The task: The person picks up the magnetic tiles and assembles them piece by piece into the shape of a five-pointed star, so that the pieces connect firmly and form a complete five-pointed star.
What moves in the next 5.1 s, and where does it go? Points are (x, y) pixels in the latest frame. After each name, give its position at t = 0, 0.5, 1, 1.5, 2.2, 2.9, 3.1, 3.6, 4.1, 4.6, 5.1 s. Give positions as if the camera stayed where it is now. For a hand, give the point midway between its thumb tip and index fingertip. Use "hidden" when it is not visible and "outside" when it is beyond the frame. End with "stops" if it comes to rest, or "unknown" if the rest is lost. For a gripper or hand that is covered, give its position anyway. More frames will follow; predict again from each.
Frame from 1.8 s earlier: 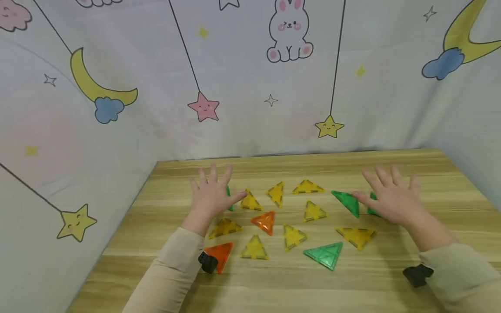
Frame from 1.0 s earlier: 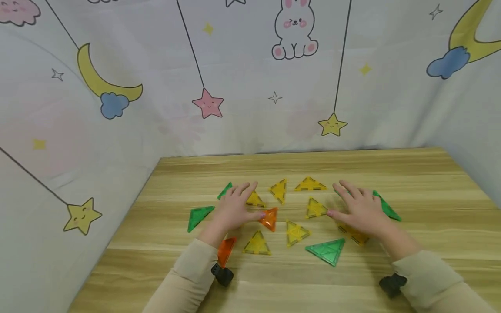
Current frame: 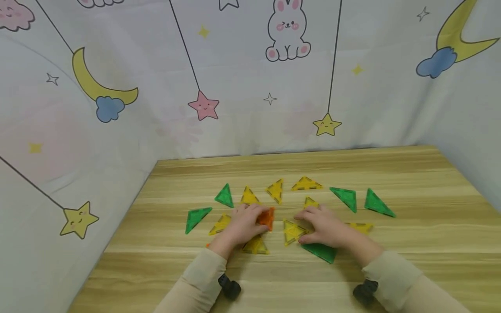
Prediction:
orange triangle tile: (267, 218) (269, 219) (275, 225) stops
yellow triangle tile: (293, 231) (292, 231) (290, 227) (289, 229) (286, 232) (284, 235) (283, 236) (284, 236) (284, 233) (283, 234) (283, 237)
yellow triangle tile: (256, 246) (256, 246) (256, 246) (256, 246) (259, 241) (258, 238) stops
orange triangle tile: (209, 246) (209, 246) (209, 246) (209, 246) (209, 246) (209, 246) (209, 246) (209, 246) (217, 252) (230, 251) (245, 257)
left hand: (266, 217) (268, 217) (274, 223) (260, 229) (255, 233) (243, 225) (233, 222) (227, 220) (220, 233) (230, 238) (245, 239)
right hand: (291, 227) (283, 229) (285, 226) (285, 227) (275, 224) (272, 229) (272, 229) (270, 231) (272, 229) (272, 226) (270, 230)

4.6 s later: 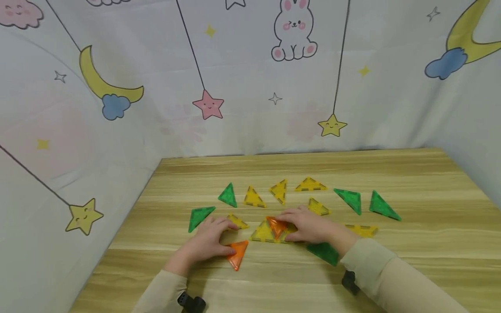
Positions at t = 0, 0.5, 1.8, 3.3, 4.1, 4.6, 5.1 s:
orange triangle tile: (236, 252) (251, 256) (259, 257) stops
yellow triangle tile: (316, 207) (316, 207) (316, 211) (310, 212) (312, 214) (312, 214) (301, 237)
left hand: (233, 238) (247, 239) (257, 241) (257, 242) stops
right hand: (275, 227) (274, 231) (303, 213) (299, 209) (300, 210) (299, 210) (288, 232)

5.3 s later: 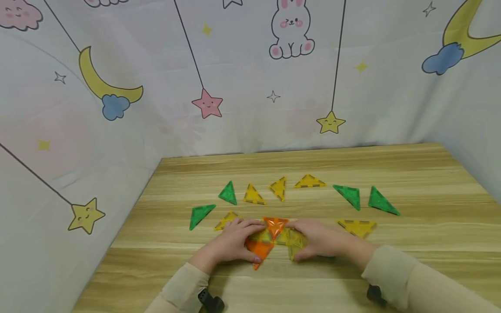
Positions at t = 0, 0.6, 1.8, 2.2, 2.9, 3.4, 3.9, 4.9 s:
yellow triangle tile: (296, 243) (289, 250) (288, 253) (287, 257) (284, 268) stops
yellow right-triangle tile: (358, 227) (358, 227) (358, 227) (358, 227) (358, 228) (358, 229) (353, 228) (356, 240)
left hand: (260, 241) (260, 241) (260, 242) (259, 246) (256, 244) (290, 236) (313, 242) (315, 241)
right hand: (283, 239) (277, 249) (281, 249) (282, 252) (325, 234) (350, 229) (344, 227) (347, 236)

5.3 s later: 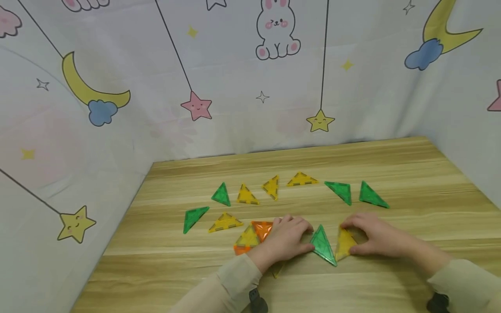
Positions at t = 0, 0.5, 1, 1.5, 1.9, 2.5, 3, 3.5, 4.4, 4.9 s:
yellow right-triangle tile: (345, 243) (335, 246) stops
green triangle tile: (371, 196) (371, 196) (371, 196) (371, 196) (369, 196) (368, 220) (350, 220) (332, 210) (318, 208) (318, 208)
green triangle tile: (341, 190) (341, 190) (341, 190) (341, 190) (341, 190) (341, 190) (341, 190) (341, 190) (339, 189) (333, 198)
left hand: (309, 238) (309, 241) (311, 243) (310, 244) (309, 245) (309, 244) (308, 244) (304, 232) (307, 206) (309, 205)
right hand: (337, 237) (323, 241) (321, 242) (338, 205) (358, 200) (358, 224) (340, 223) (324, 213) (331, 190) (328, 199)

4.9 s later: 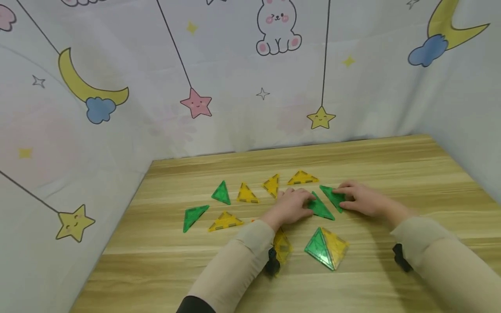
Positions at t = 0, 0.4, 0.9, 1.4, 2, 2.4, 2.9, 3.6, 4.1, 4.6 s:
green triangle tile: (319, 207) (318, 207) (316, 211) (329, 208) (346, 210) (346, 210) (340, 210) stops
green triangle tile: (334, 197) (328, 202) (330, 207) (344, 205) (361, 208) stops
left hand: (310, 204) (307, 201) (310, 203) (285, 190) (268, 186) stops
right hand: (329, 198) (323, 205) (319, 206) (332, 206) (348, 208) (348, 205) (322, 186) (306, 190) (308, 180) (301, 184)

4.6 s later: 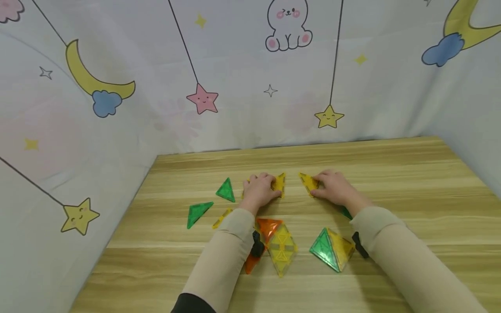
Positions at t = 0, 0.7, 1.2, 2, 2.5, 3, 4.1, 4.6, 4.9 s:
yellow right-triangle tile: (279, 183) (296, 187) (301, 187) (311, 185) (308, 185) (315, 180) stops
yellow right-triangle tile: (309, 183) (308, 185) (313, 186) (322, 183) (325, 183) stops
green triangle tile: (226, 190) (226, 190) (226, 190) (227, 189) (242, 188) (261, 189) (265, 190) (258, 189) (258, 191)
yellow right-triangle tile: (250, 191) (250, 191) (250, 191) (250, 191) (255, 191) (275, 193) (278, 193) (286, 191) (288, 194)
left hand: (275, 185) (290, 188) (286, 186) (228, 188) (243, 189) (261, 190) (265, 195) (259, 192) (256, 195)
right hand: (307, 184) (305, 188) (303, 188) (310, 189) (296, 189) (279, 194) (280, 201) (288, 197) (290, 196)

